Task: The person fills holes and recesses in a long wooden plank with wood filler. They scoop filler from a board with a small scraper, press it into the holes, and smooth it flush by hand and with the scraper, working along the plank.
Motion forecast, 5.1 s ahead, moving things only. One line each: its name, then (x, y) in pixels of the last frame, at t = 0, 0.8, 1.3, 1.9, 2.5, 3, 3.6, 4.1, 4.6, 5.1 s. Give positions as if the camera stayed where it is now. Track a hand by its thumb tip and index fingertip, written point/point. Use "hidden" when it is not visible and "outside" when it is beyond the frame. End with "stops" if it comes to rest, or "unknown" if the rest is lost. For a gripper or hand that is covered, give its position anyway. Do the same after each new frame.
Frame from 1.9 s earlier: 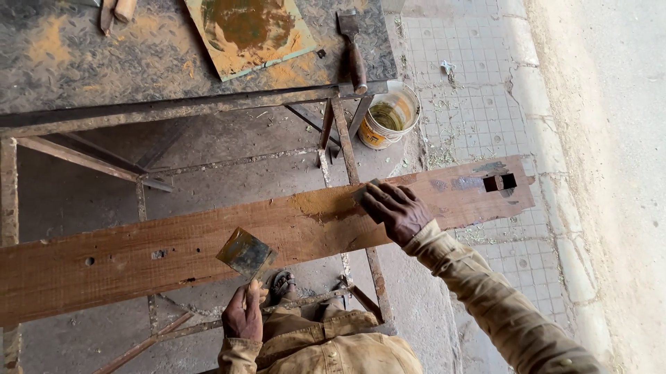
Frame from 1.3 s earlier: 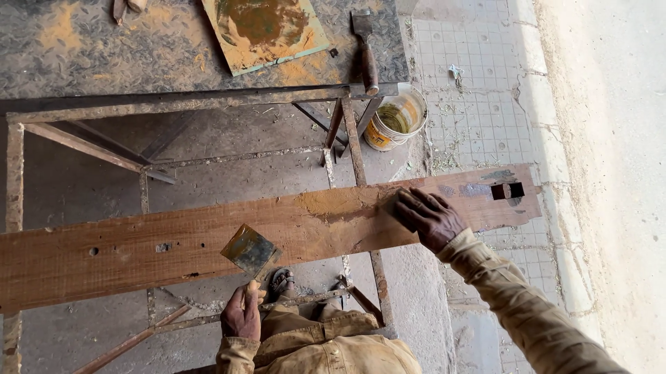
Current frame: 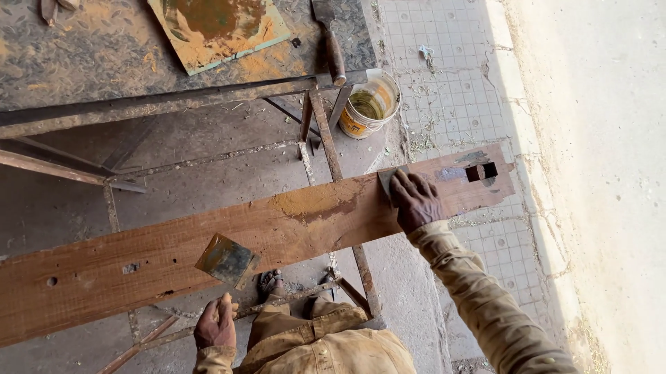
filler-smeared metal scraper blade: (227, 261) (232, 259) (237, 259) (219, 256) (222, 255) (213, 266) (220, 256) (212, 256) (212, 246) (213, 244)
dark flat metal scraper blade: (393, 184) (355, 199) (364, 191) (483, 205) (480, 200) (397, 226) (376, 246) (360, 259) (355, 258) (413, 252)
left hand: (228, 295)/(231, 301) (227, 291)/(233, 299) (228, 289)/(233, 296) (224, 283)/(225, 291) (234, 285)/(234, 294) (226, 303)/(224, 309) (210, 311)/(209, 310) (205, 298)/(203, 306) (208, 287)/(206, 291) (202, 290)/(198, 291)
right hand: (402, 199)/(394, 175) (362, 215)/(360, 195) (370, 190)/(370, 184) (492, 211)/(489, 204) (497, 209)/(488, 203) (401, 247)/(406, 224) (362, 272)/(369, 248) (352, 282)/(355, 254) (346, 292)/(350, 258) (415, 258)/(421, 245)

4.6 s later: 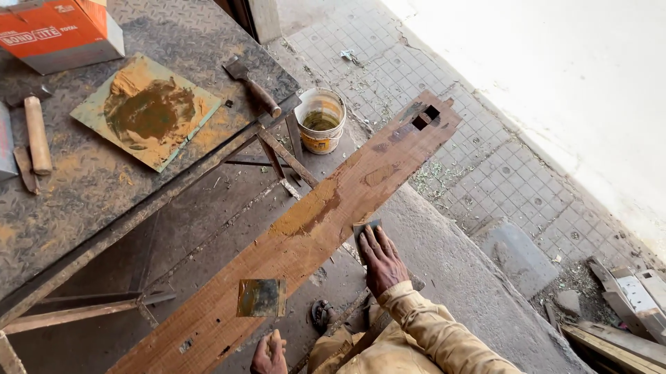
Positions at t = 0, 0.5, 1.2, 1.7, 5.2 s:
filler-smeared metal scraper blade: (261, 298) (261, 296) (259, 301) (258, 304) (256, 319)
dark flat metal scraper blade: (367, 234) (407, 202) (383, 202) (349, 235) (428, 120)
left hand: (276, 332)/(277, 337) (272, 337)/(270, 341) (277, 335)/(280, 342) (280, 341)/(282, 348) (301, 331)/(296, 339)
right hand: (377, 264)/(362, 235) (410, 205)/(410, 194) (393, 208)/(382, 199) (360, 238)/(349, 233) (436, 123)/(425, 115)

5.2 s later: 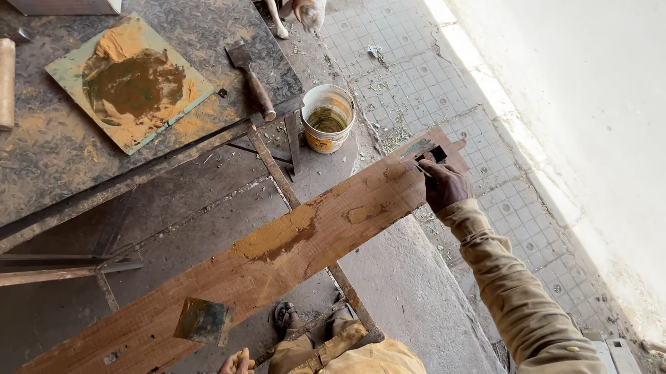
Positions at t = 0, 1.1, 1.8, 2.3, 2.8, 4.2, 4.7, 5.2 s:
filler-smeared metal scraper blade: (204, 322) (213, 306) (247, 282) (240, 291) (245, 286) (251, 292) (236, 304) (247, 293)
dark flat metal scraper blade: (424, 168) (442, 222) (357, 266) (308, 267) (305, 291) (418, 151) (407, 171) (395, 195)
left hand: (247, 346)/(242, 351) (246, 343)/(244, 351) (239, 357)/(241, 361) (219, 371)/(224, 373) (218, 368)/(218, 371) (231, 366)/(227, 366) (232, 357)/(233, 361) (246, 352)/(249, 355)
right hand: (432, 174)/(422, 161) (448, 227)/(447, 225) (337, 299)/(330, 281) (292, 303)/(280, 281) (286, 328)/(277, 303) (417, 166)/(405, 158) (406, 188)/(396, 173) (379, 207)/(369, 195)

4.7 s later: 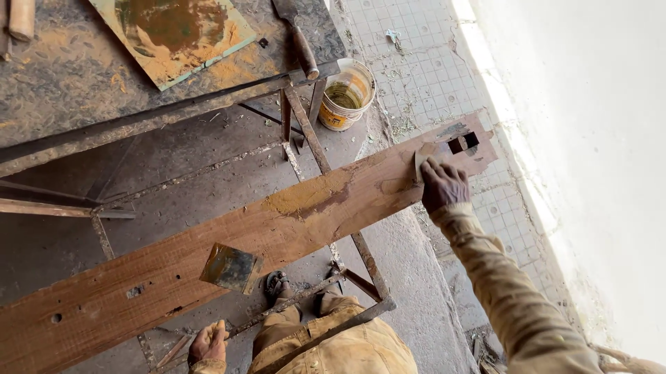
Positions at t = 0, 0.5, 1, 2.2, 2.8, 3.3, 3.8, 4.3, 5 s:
filler-smeared metal scraper blade: (231, 269) (247, 260) (250, 254) (244, 258) (233, 265) (186, 347) outside outside (264, 288)
dark flat metal scraper blade: (427, 163) (418, 183) (317, 240) (329, 237) (359, 261) (334, 269) (294, 208) stops
left hand: (223, 320)/(221, 325) (241, 316)/(241, 320) (247, 312)/(246, 316) (246, 297)/(258, 296) (246, 287)/(256, 287) (210, 366)/(221, 354) outside outside outside
right hand: (432, 176)/(425, 161) (414, 188)/(407, 175) (319, 264)/(305, 244) (315, 252)/(303, 243) (362, 267)/(356, 269) (338, 293)/(338, 288) (307, 293)/(308, 274) outside (258, 291)/(264, 293)

